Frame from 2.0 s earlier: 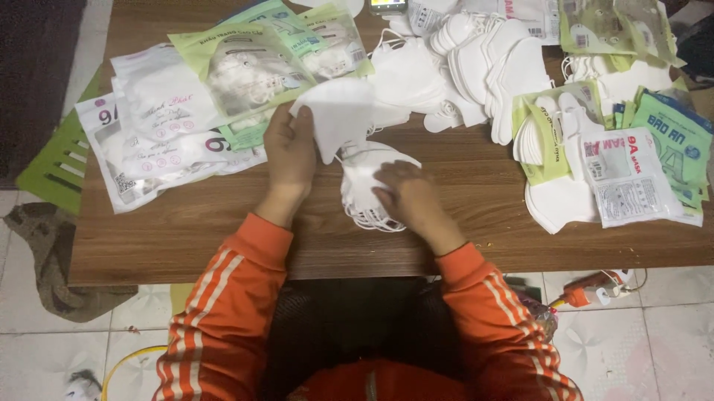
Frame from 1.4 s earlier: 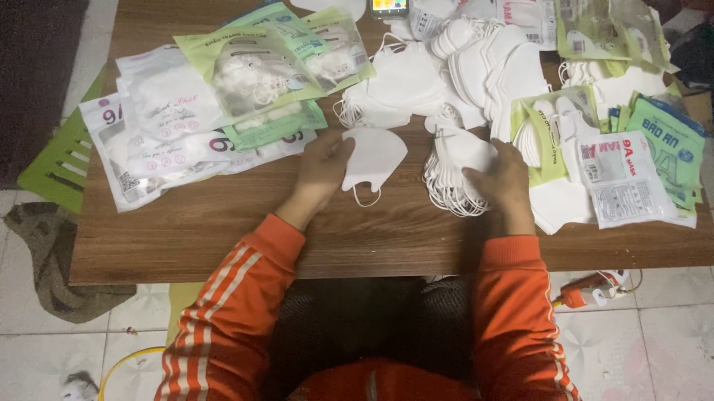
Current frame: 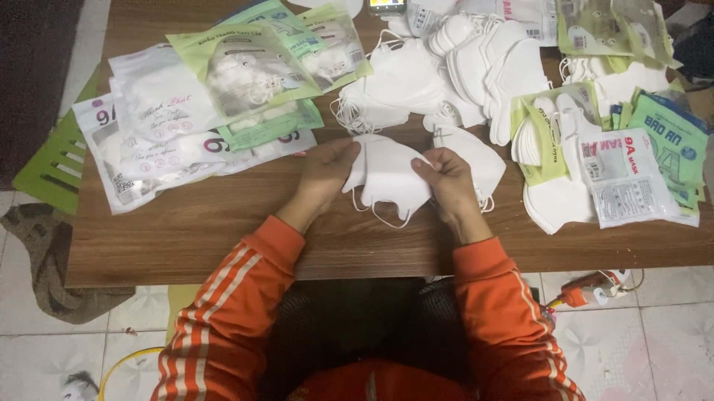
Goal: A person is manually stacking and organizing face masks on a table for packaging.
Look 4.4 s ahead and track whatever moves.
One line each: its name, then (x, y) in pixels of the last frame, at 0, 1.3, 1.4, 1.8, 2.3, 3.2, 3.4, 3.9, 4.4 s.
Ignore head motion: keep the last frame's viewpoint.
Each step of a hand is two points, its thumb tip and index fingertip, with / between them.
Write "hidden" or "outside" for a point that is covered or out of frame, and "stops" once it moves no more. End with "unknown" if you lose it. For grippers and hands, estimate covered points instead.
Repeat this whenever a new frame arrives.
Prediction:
small stack of white face masks: (363, 162) (376, 167) (376, 166) (374, 166) (362, 167) (378, 178) (379, 176) (388, 179) (384, 171)
white face mask: hidden hidden hidden (465, 158) (407, 176) (386, 177) hidden hidden hidden
left hand: (357, 142)/(361, 141) (356, 141)/(361, 140) (356, 142)/(361, 140) (353, 140)/(357, 139) (359, 142)/(360, 140) (369, 151)/(371, 148) (369, 151)/(373, 149) (374, 167)/(386, 156) (366, 158)/(374, 146)
right hand: (415, 160)/(421, 159) (464, 165)/(492, 145) (468, 166)/(496, 145) (489, 147)/(495, 144) (424, 155)/(431, 155) (401, 160)/(410, 162) (386, 165)/(412, 141) (391, 169)/(397, 163) (457, 165)/(487, 142)

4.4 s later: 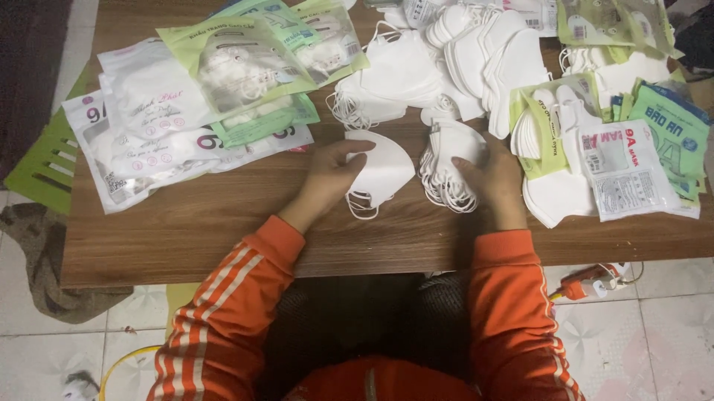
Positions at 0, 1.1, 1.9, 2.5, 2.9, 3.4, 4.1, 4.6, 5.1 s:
small stack of white face masks: (380, 168) (366, 174) (382, 177) (380, 179) (382, 175) (380, 174) (378, 175) stops
white face mask: hidden hidden hidden hidden hidden hidden (457, 152) (435, 158) (386, 178)
left hand: (362, 155)/(370, 142) (379, 155)/(378, 151) (370, 156)/(353, 120) (367, 151)/(370, 140) (360, 145)/(355, 137) (363, 146)/(353, 138) (358, 148)/(361, 143) (359, 147)/(363, 144) (370, 149)/(371, 144)
right hand: (454, 161)/(484, 137) (410, 161)/(414, 157) (392, 165)/(397, 148) (394, 164)/(392, 144) (466, 143)/(474, 127) (454, 162)/(486, 133) (458, 165)/(483, 137) (453, 143)/(458, 138) (400, 161)/(403, 159)

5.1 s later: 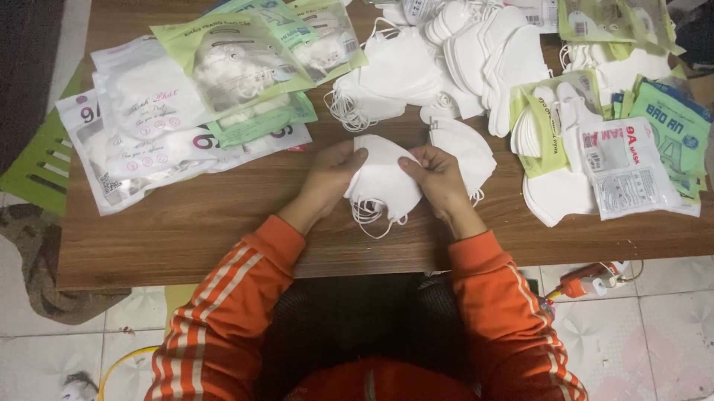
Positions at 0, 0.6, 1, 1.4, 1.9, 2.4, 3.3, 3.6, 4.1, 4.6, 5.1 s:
small stack of white face masks: (374, 178) (378, 173) (377, 177) (374, 182) (389, 177) (394, 173) (379, 181) (390, 180) (396, 178) stops
white face mask: hidden hidden hidden hidden hidden hidden (421, 171) (396, 177) hidden hidden hidden
left hand: (369, 147)/(370, 142) (367, 151)/(370, 143) (364, 163)/(368, 126) (357, 166)/(358, 117) (376, 163)/(385, 150) (381, 160)/(383, 148) (376, 149)/(384, 150) stops
right hand: (399, 159)/(403, 157) (391, 156)/(406, 140) (382, 162)/(387, 144) (446, 155)/(466, 127) (463, 167)/(488, 142) (466, 165)/(483, 148) (446, 161)/(448, 151) (407, 164)/(409, 157) (457, 166)/(479, 138) (463, 165)/(477, 141) (468, 161)/(477, 148)

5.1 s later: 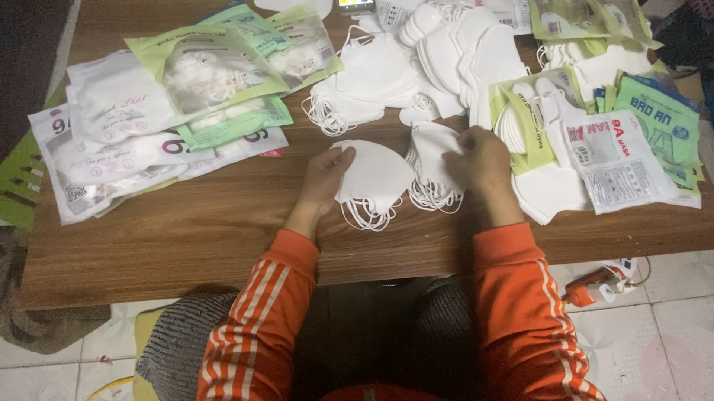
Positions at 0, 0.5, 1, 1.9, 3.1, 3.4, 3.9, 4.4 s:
white face mask: (440, 151) (378, 172) hidden hidden hidden hidden hidden hidden
white face mask: hidden hidden hidden hidden (437, 151) (431, 151) (381, 173) hidden
right hand: (450, 157)/(458, 143) (380, 173)/(393, 159) (376, 169)/(391, 157) (436, 164)/(458, 134) (442, 157)/(454, 145) (434, 157)/(446, 133) (378, 177)/(387, 161) (380, 177)/(384, 163)

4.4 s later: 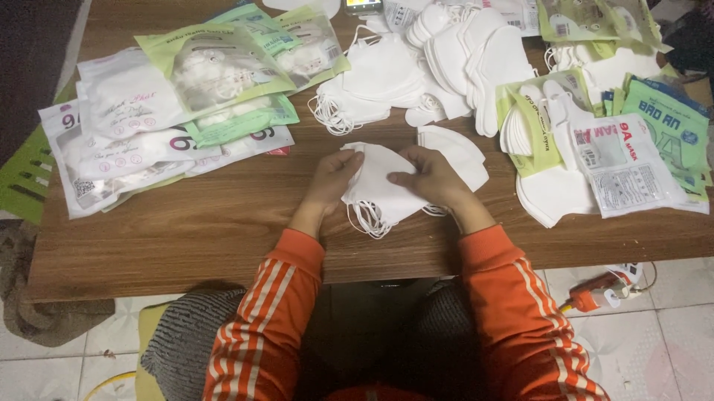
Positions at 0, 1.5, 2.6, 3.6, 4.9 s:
small stack of white face masks: (382, 183) (381, 176) (377, 183) (383, 179) (344, 180)
left hand: (363, 153)/(369, 155) (359, 149)/(362, 147) (362, 153)/(366, 155) (365, 153)/(369, 151) (328, 151)/(328, 146)
right hand: (386, 180)/(389, 166) (449, 169)/(461, 142) (397, 160)/(401, 156) (446, 165)/(460, 139) (427, 158)/(433, 148)

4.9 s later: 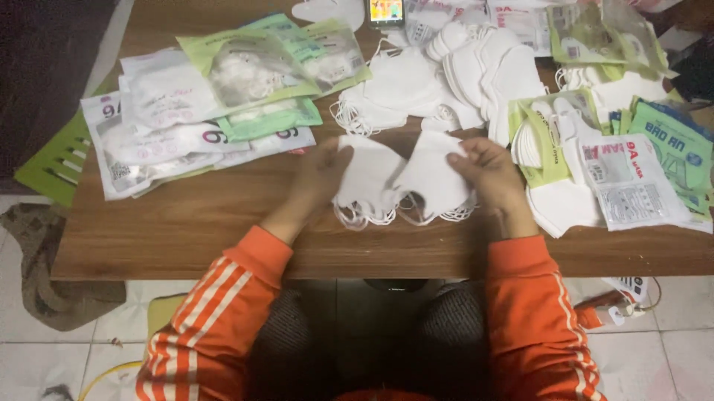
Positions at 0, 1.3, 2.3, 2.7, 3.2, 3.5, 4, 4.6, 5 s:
small stack of white face masks: (368, 176) (373, 181) (339, 158) (351, 164) (359, 165) (369, 167) (375, 187) (377, 182) (367, 177)
thin bunch of white face masks: hidden hidden (416, 174) (460, 163) hidden hidden hidden hidden hidden
white face mask: hidden hidden hidden hidden (463, 158) (435, 170) (386, 187) hidden hidden
white face mask: hidden hidden hidden hidden hidden hidden hidden (461, 156) (430, 174)
left hand: (356, 147)/(354, 144) (368, 165)/(348, 124) (320, 145)/(326, 132) (332, 152)/(338, 140) (346, 154)/(349, 143) (360, 153)/(364, 145) (365, 161)/(367, 161) (359, 154)/(360, 157) (352, 152)/(352, 154)
right hand: (449, 158)/(455, 149) (372, 172)/(379, 156) (422, 183)/(429, 148) (470, 171)/(480, 143) (482, 154)/(481, 142) (447, 155)/(453, 143) (405, 163)/(407, 154) (466, 164)/(480, 140) (440, 159)/(443, 152)

